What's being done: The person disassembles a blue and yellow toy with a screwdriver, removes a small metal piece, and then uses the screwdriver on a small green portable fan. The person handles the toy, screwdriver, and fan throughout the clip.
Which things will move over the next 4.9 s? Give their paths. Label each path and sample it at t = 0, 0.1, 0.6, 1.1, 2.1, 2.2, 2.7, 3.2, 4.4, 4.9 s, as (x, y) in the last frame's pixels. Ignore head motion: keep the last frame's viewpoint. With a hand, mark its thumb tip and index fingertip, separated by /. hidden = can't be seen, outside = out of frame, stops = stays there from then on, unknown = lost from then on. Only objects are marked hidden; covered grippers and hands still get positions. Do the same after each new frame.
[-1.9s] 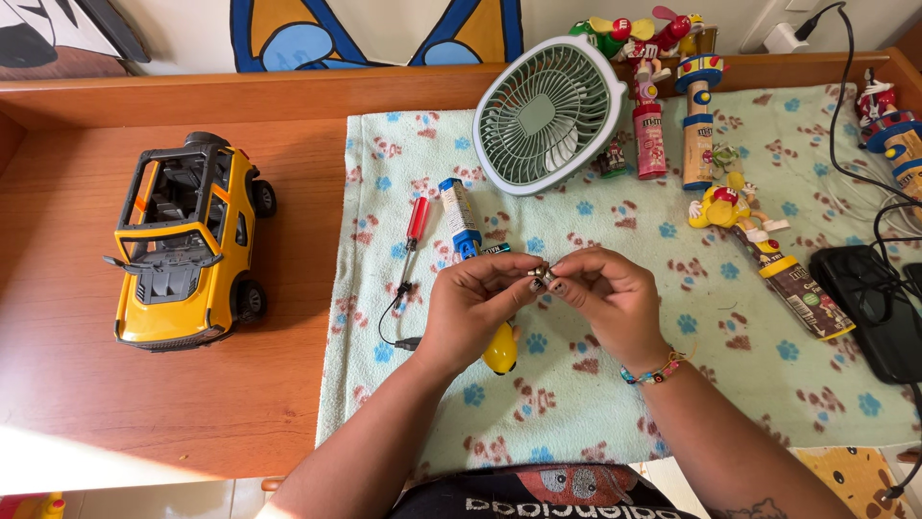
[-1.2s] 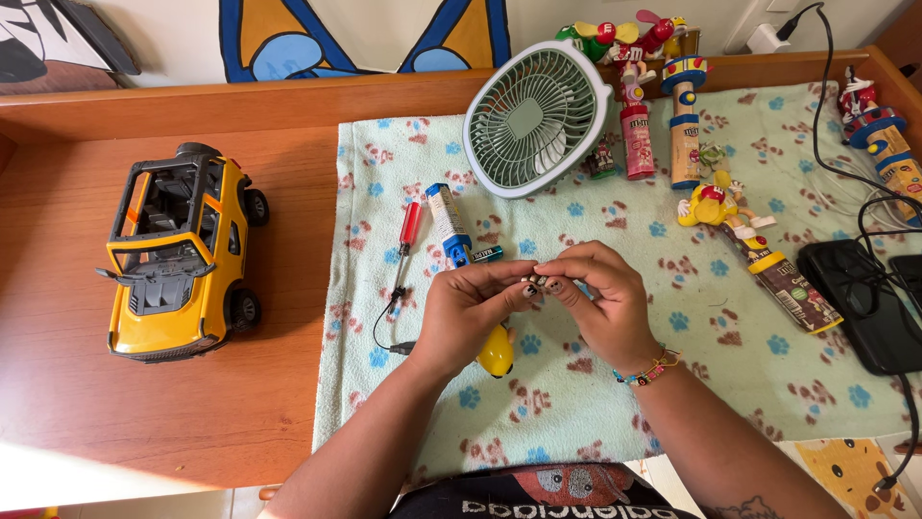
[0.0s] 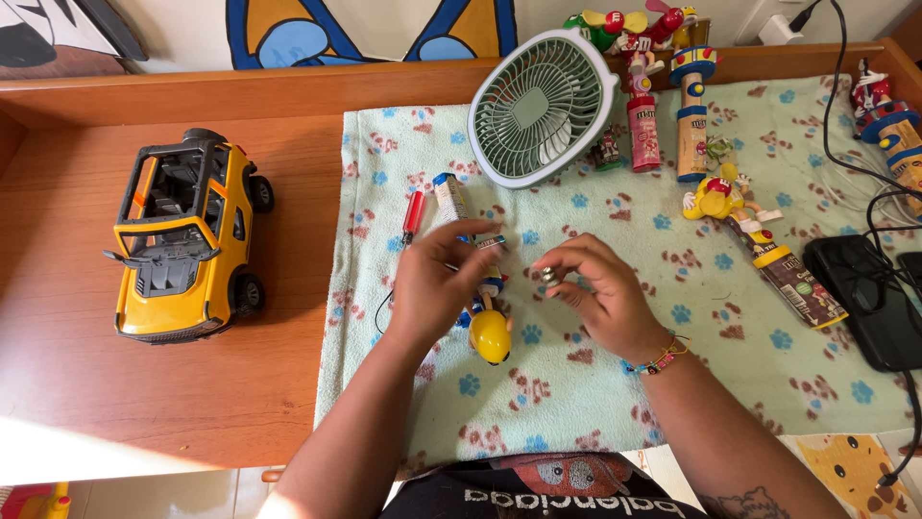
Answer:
blue and yellow M&M's tube toy: (470, 264) (470, 264) (516, 258) (518, 248) (519, 249) (521, 249) (533, 245) (537, 242) (527, 251) (536, 253)
small silver button batteries: (549, 274) (553, 269) (547, 261) (548, 258) (549, 256) (548, 256) (553, 247) (557, 247) (534, 264) hidden
left hand: (499, 253)/(492, 224) (473, 244)/(445, 250) (535, 302)/(500, 270) (557, 310)/(512, 233) (549, 299)/(513, 241) (550, 298)/(515, 241) (543, 294)/(526, 241) (553, 299)/(530, 236) (528, 273)/(534, 245) (531, 277)/(543, 246)
right hand: (547, 292)/(539, 266) (552, 284)/(545, 259) (550, 272)/(541, 250) (549, 273)/(541, 248) (555, 274)/(548, 243) (557, 269)/(549, 242) (560, 257)/(557, 236) (563, 256)/(564, 238) (548, 269)/(547, 254) (551, 271)/(552, 256)

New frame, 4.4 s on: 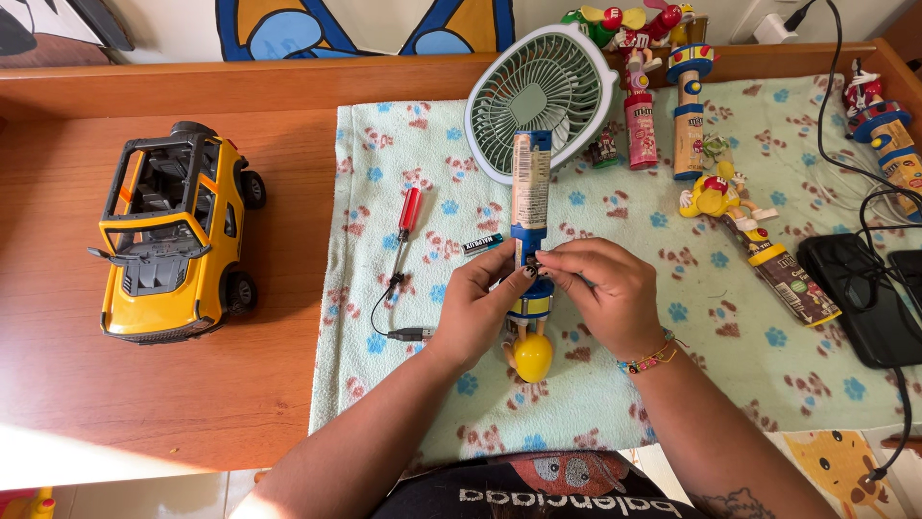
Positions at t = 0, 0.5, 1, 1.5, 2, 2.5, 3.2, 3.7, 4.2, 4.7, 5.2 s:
left hand: (526, 273)/(532, 244) (530, 277)/(542, 245) (521, 267)/(536, 252) (528, 265)/(543, 261) (522, 263)/(537, 257) (520, 261)/(532, 253) (525, 268)/(539, 252) (523, 268)/(537, 241) (527, 274)/(541, 248) (530, 289)/(539, 247) (526, 279)/(535, 253)
right hand: (548, 269)/(547, 254) (550, 271)/(551, 255) (536, 271)/(537, 259) (545, 271)/(549, 262) (536, 269)/(541, 259) (532, 266)/(534, 260) (543, 278)/(529, 234) (542, 273)/(525, 231) (545, 280)/(530, 238) (548, 279)/(527, 242) (539, 292)/(566, 284)

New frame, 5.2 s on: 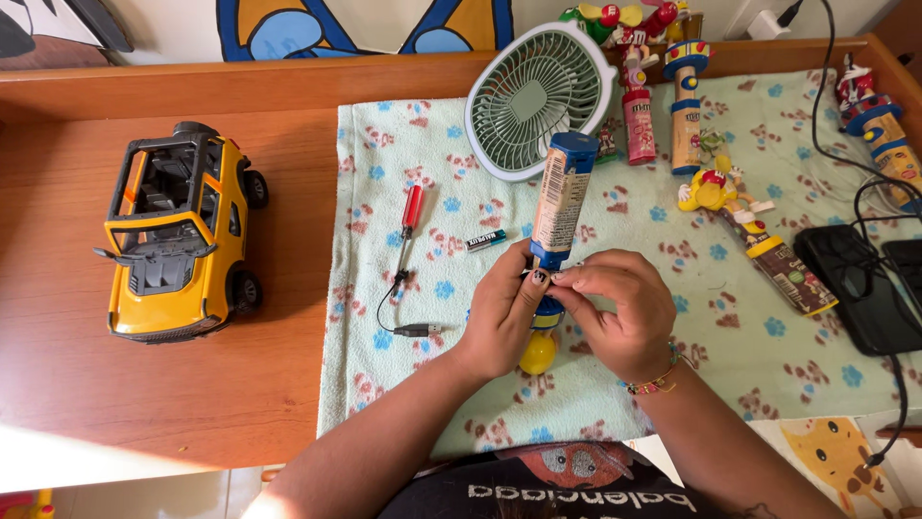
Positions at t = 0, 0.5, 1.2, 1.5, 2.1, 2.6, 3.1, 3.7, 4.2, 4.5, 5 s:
blue and yellow M&M's tube toy: (549, 255) (551, 253) (545, 252) (545, 251) (548, 254) (543, 257) (548, 255) (536, 257) (544, 256) (505, 240) (457, 225)
left hand: (542, 271)/(549, 246) (538, 276)/(548, 243) (536, 273)/(536, 243) (538, 272)/(540, 245) (538, 269)/(550, 251) (541, 263)/(555, 262) (531, 257)/(553, 257) (519, 251)/(541, 247) (527, 271)/(549, 248) (498, 234)/(511, 235) (452, 218)/(468, 216)
right hand: (555, 284)/(584, 275) (556, 276)/(574, 273) (549, 273)/(568, 265) (552, 266)/(597, 238) (558, 272)/(555, 225) (559, 264)/(534, 243) (551, 264)/(535, 232) (551, 271)/(550, 251) (553, 267)/(562, 250) (592, 238)/(589, 221) (522, 285)/(516, 267)

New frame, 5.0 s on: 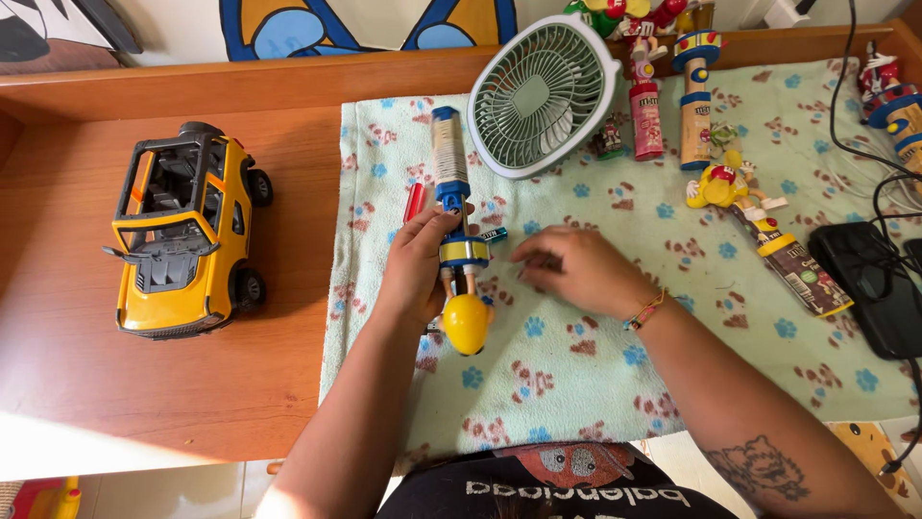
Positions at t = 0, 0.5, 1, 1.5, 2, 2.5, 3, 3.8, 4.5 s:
blue and yellow M&M's tube toy: (455, 221) (490, 235) (526, 247) (531, 249) (529, 249) (530, 251) (543, 257) (533, 252) (380, 186)
small blue battery cover: hidden (551, 233) (554, 231) (552, 243) (541, 259) (532, 248) (546, 260) (538, 261) hidden
left hand: (450, 214)/(466, 211) (487, 242)/(500, 234) (517, 276)/(535, 244) (522, 273)/(537, 245) (518, 261)/(535, 240) (522, 256)/(541, 243) (545, 278)/(558, 257) (542, 279)/(528, 242) (396, 206)/(397, 186)
right hand: (522, 280)/(516, 261) (563, 240)/(553, 229) (569, 246)/(557, 220) (561, 251)/(568, 239) (555, 259)/(547, 243) (548, 256)/(541, 237) (559, 264)/(541, 215) (556, 264)/(563, 245) (481, 252)/(468, 248)

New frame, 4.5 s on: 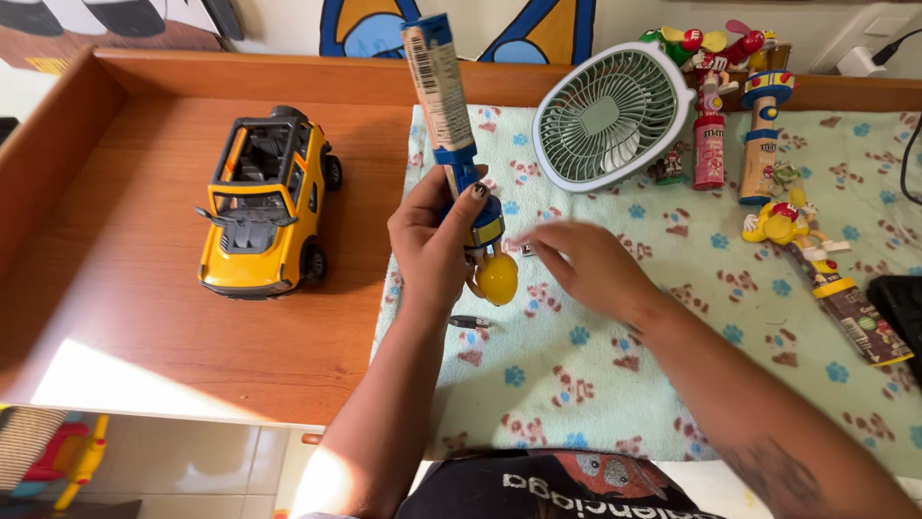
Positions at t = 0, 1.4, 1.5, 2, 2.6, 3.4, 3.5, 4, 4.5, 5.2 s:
blue and yellow M&M's tube toy: (461, 173) (589, 248) (590, 247) (592, 246) (590, 251) (573, 246) stops
red-handled screwdriver: hidden (698, 236) (701, 236) (714, 241) (706, 243) (688, 278) (682, 284) (682, 272) (689, 278) (694, 274)
left hand: (474, 193)/(475, 175) (598, 276)/(595, 219) (597, 273)/(593, 216) (599, 275)/(593, 216) (607, 273)/(596, 219) (586, 261)/(571, 215) stops
right hand: (537, 251)/(524, 246) (749, 226)/(728, 220) (752, 230)/(731, 224) (766, 238)/(746, 231) (773, 234)/(746, 226) (716, 299)/(739, 270) (704, 309)/(732, 281) (709, 292)/(744, 267) (717, 295)/(748, 271) (724, 288)/(756, 263)

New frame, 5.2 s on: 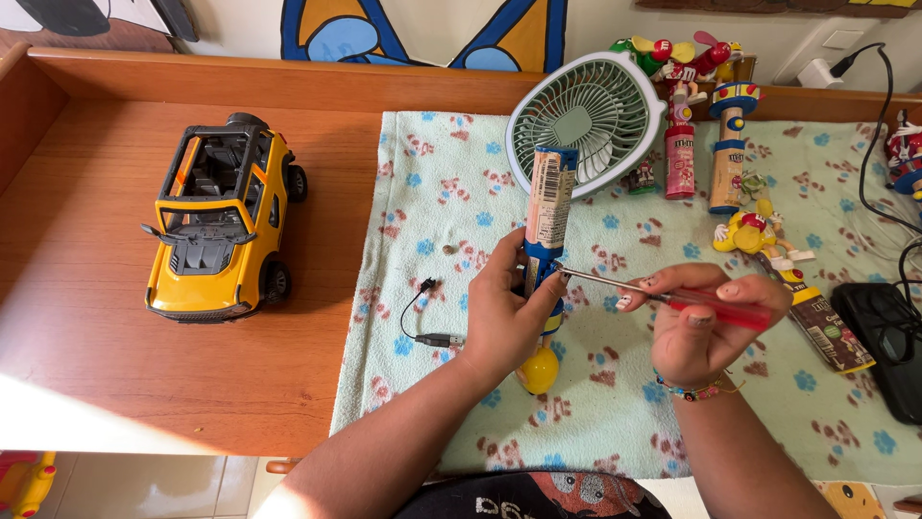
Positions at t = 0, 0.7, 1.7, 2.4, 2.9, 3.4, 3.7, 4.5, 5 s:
blue and yellow M&M's tube toy: (542, 264) (517, 247) (505, 252) (515, 253) (526, 256) (533, 256) (531, 257) (529, 261) (535, 267)
red-handled screwdriver: (666, 297) (634, 279) (621, 277) (626, 293) (621, 309) (624, 314) (608, 305) (619, 315) (606, 310)
left hand: (559, 279)/(538, 230) (534, 269)/(507, 207) (529, 264)/(496, 201) (530, 267)/(505, 204) (539, 275)/(523, 209) (540, 279)/(527, 211) (540, 278)/(524, 212) (531, 285)/(523, 214) (547, 284)/(532, 216)
right hand: (695, 312)/(726, 286) (638, 296)/(677, 273) (655, 284)/(659, 279) (628, 318)/(642, 281) (622, 326)/(634, 307) (611, 320)/(635, 299) (613, 315)/(611, 289) (611, 322)/(621, 304) (616, 327)/(607, 303)

